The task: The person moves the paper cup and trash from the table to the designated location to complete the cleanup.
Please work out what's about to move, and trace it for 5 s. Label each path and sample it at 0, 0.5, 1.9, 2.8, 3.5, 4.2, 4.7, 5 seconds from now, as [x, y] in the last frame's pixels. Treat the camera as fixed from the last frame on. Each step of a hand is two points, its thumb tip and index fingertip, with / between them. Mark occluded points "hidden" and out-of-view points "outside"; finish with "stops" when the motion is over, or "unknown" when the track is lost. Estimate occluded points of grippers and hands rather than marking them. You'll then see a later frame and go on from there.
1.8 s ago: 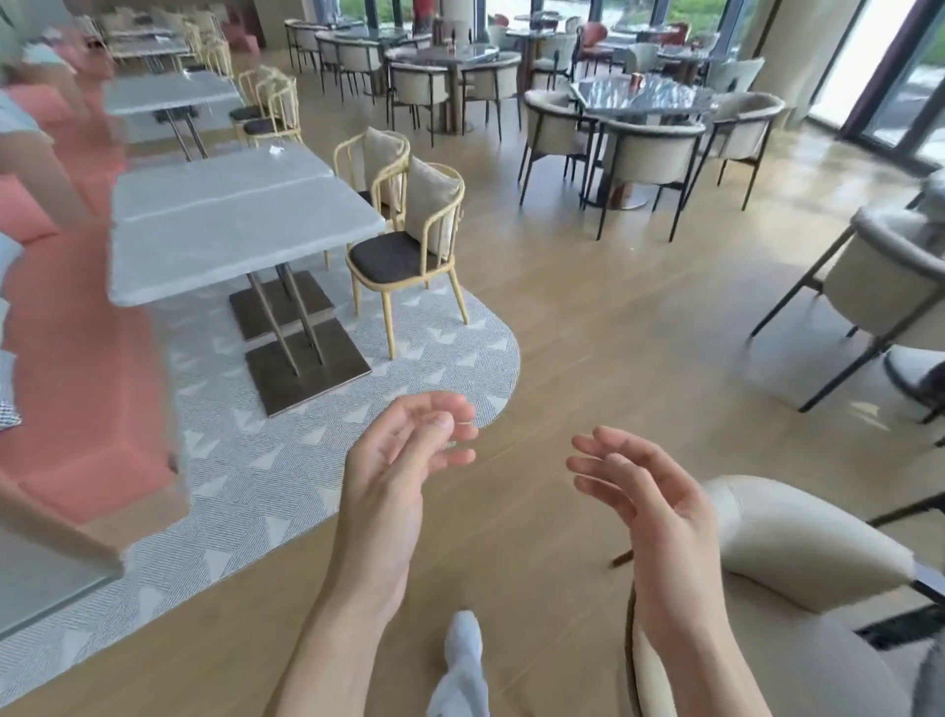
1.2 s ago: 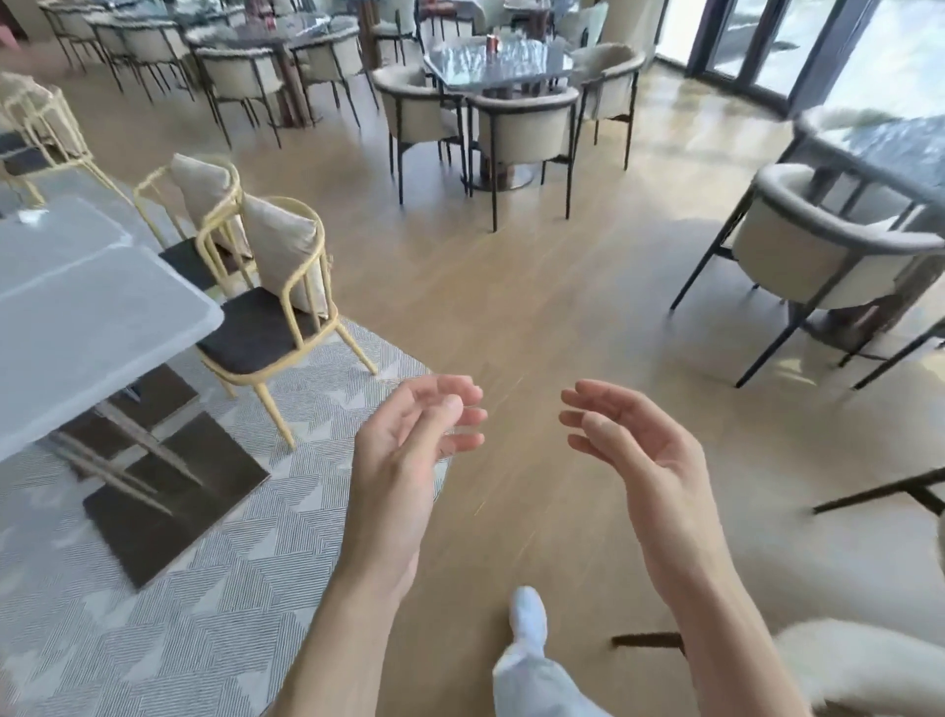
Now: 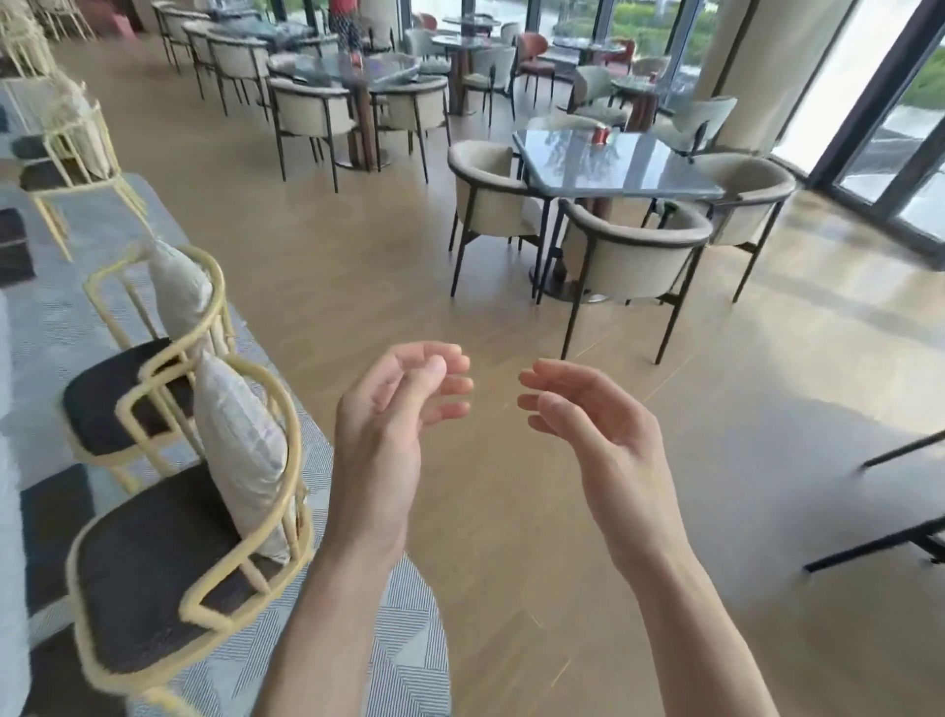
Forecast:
left hand: [434, 365]/[460, 365] [369, 204]/[386, 201] [282, 39]/[288, 46] [221, 14]/[226, 13] [209, 4]/[213, 3] outside outside outside
right hand: [543, 398]/[530, 375] [444, 210]/[434, 207] [314, 51]/[308, 52] [250, 18]/[247, 20] [232, 7]/[229, 9] outside/[195, 1] outside outside

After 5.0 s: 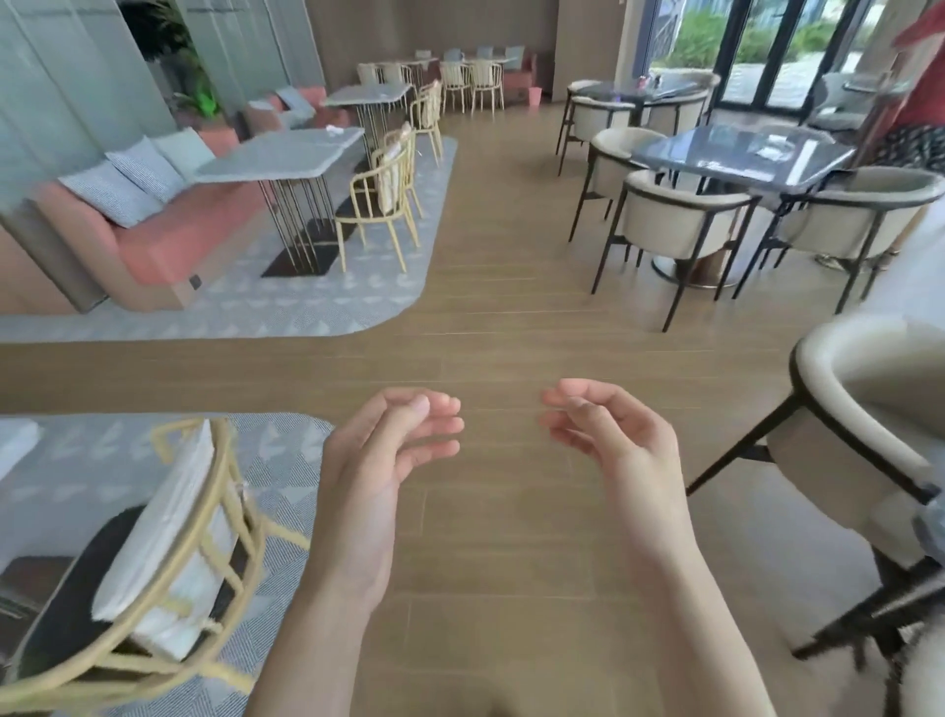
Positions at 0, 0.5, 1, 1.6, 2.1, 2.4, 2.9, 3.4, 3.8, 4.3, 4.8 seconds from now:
left hand: [420, 407]/[451, 413] [434, 223]/[447, 227] [442, 125]/[451, 124] [438, 91]/[445, 91] [433, 90]/[438, 94] [431, 74]/[436, 77] [444, 68]/[448, 71] [449, 66]/[452, 67] [447, 50]/[450, 50] [461, 50]/[464, 50] [465, 48]/[467, 50]
right hand: [571, 405]/[553, 398] [502, 227]/[494, 233] [479, 139]/[476, 144] [477, 96]/[473, 100] [465, 95]/[462, 98] [461, 78]/[458, 80] [468, 69]/[466, 71] [468, 69]/[466, 71] [461, 57]/[459, 55] [477, 59]/[475, 58] [479, 52]/[477, 53]

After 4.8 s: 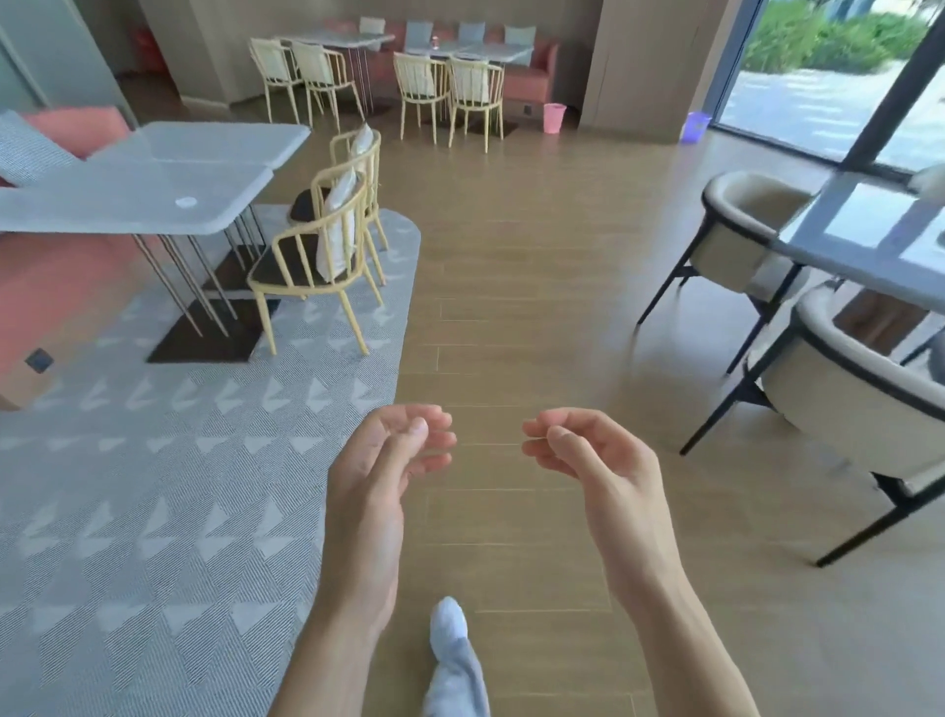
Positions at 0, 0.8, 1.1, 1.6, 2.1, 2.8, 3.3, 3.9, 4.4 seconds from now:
left hand: [417, 431]/[440, 429] [460, 122]/[468, 130] [467, 64]/[474, 69] [466, 58]/[471, 65] [477, 30]/[480, 37] outside outside outside outside
right hand: [557, 435]/[535, 430] [512, 141]/[505, 139] [513, 77]/[506, 82] [501, 69]/[497, 72] [506, 40]/[502, 42] outside/[471, 1] outside outside outside

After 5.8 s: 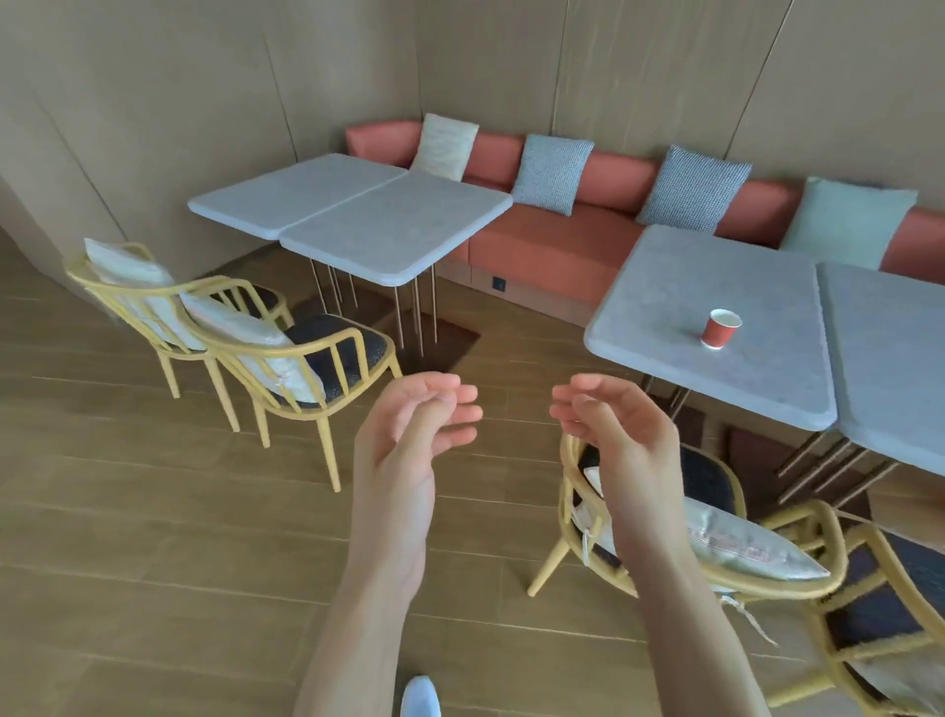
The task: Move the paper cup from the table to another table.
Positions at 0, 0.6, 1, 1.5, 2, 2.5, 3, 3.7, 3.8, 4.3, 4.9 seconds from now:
red paper cup: [719, 330] [719, 330] [719, 330] [719, 330] [725, 330] [781, 330] [795, 517] outside hidden hidden hidden
left hand: [445, 402]/[462, 391] [550, 216]/[556, 220] [629, 188]/[639, 189] [699, 254]/[707, 254] [722, 308]/[726, 312] [783, 297]/[787, 307] [819, 446]/[819, 468] outside outside unknown
right hand: [581, 405]/[570, 389] [630, 252]/[644, 239] [701, 237]/[732, 226] [715, 299]/[758, 301] [711, 322]/[750, 327] [766, 300]/[809, 323] [769, 462]/[823, 525] outside unknown

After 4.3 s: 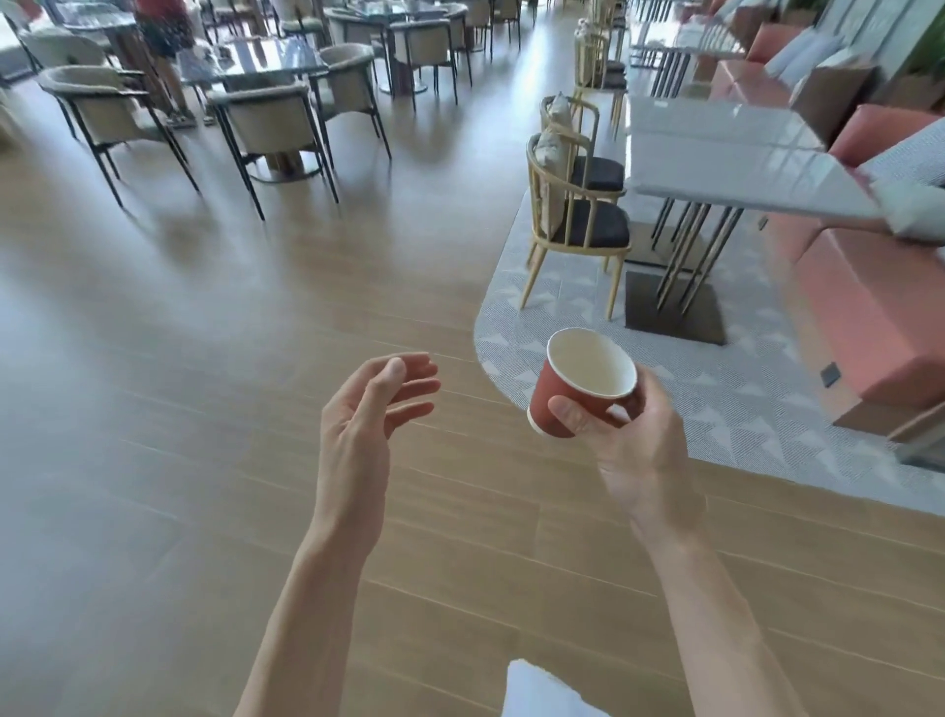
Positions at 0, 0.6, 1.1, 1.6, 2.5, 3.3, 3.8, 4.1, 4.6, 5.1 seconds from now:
red paper cup: [582, 383] [416, 165] [393, 104] [390, 50] [442, 16] outside outside outside outside outside
left hand: [392, 368]/[430, 365] [318, 139]/[339, 145] [330, 89]/[346, 94] [346, 37]/[358, 39] [416, 5]/[425, 5] outside outside outside outside outside
right hand: [553, 408]/[588, 366] [395, 165]/[419, 148] [374, 97]/[396, 92] [373, 40]/[393, 42] [432, 10]/[443, 10] outside outside outside outside outside

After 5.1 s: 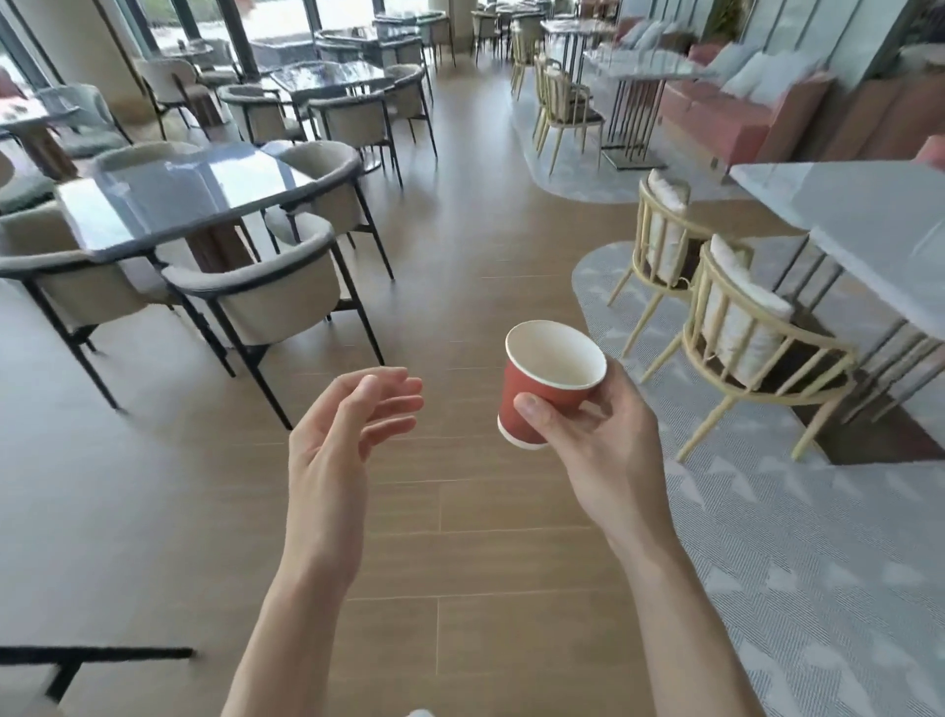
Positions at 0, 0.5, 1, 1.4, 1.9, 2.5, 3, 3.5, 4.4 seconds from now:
red paper cup: [548, 383] [501, 211] [486, 134] [489, 85] [497, 72] [490, 45] [482, 22] [473, 22] [482, 3]
left hand: [369, 385]/[413, 383] [432, 181]/[451, 188] [443, 110]/[455, 121] [462, 69]/[472, 73] [462, 58]/[471, 60] [466, 30]/[472, 36] [464, 14]/[468, 16] [451, 16]/[456, 16] [465, 1]/[469, 2]
right hand: [521, 401]/[553, 356] [485, 218]/[505, 203] [475, 132]/[492, 131] [480, 89]/[491, 80] [489, 75]/[499, 69] [483, 47]/[492, 43] [479, 22]/[484, 20] [469, 22]/[474, 22] [479, 2]/[483, 3]

